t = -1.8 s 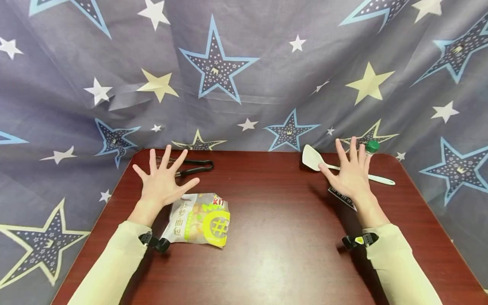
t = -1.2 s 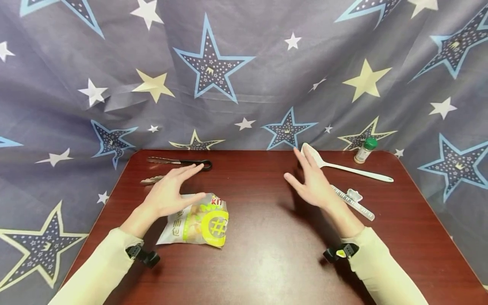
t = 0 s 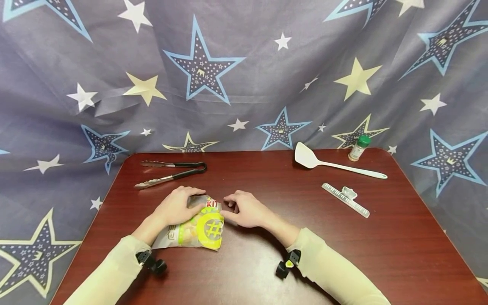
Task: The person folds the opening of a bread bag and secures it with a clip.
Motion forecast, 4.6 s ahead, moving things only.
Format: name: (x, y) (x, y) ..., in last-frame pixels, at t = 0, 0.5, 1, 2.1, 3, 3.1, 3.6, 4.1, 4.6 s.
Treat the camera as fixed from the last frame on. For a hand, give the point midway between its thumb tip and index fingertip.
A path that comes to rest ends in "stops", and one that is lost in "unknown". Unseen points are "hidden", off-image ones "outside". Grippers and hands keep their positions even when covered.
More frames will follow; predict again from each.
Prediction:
left hand: (201, 198) (201, 199) (195, 201) (194, 206) stops
right hand: (218, 206) (211, 215) (215, 215) (210, 215) (212, 214) (213, 210) (253, 179) (308, 166) (334, 172)

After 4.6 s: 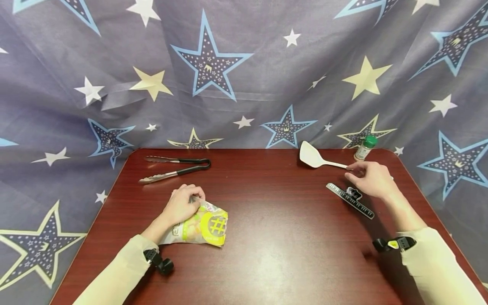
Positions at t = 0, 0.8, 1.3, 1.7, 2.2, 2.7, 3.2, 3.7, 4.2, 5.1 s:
yellow and clear bread bag: (197, 223) (196, 223) (196, 223) (196, 223) (197, 223) (198, 221) (203, 215) stops
piano-key patterned bag clip: (351, 200) (351, 200) (350, 200) (345, 197) (329, 187) (303, 186) (272, 194) (255, 201) (247, 206) (243, 209)
left hand: (198, 202) (198, 203) (198, 202) (198, 202) (198, 202) (199, 201) (204, 194) (204, 193) stops
right hand: (339, 171) (346, 191) (347, 194) (342, 190) (322, 180) (294, 177) (263, 185) (247, 191) (240, 196) (236, 200)

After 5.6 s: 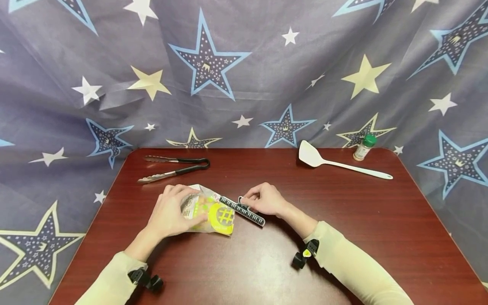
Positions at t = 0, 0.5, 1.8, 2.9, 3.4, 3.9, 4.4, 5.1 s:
piano-key patterned bag clip: (242, 210) (243, 210) (235, 206) (231, 204) (227, 202) (225, 200) (223, 199) (221, 197)
right hand: (237, 201) (237, 200) (232, 197) (227, 194) (224, 193) (222, 191) (219, 189) (216, 188)

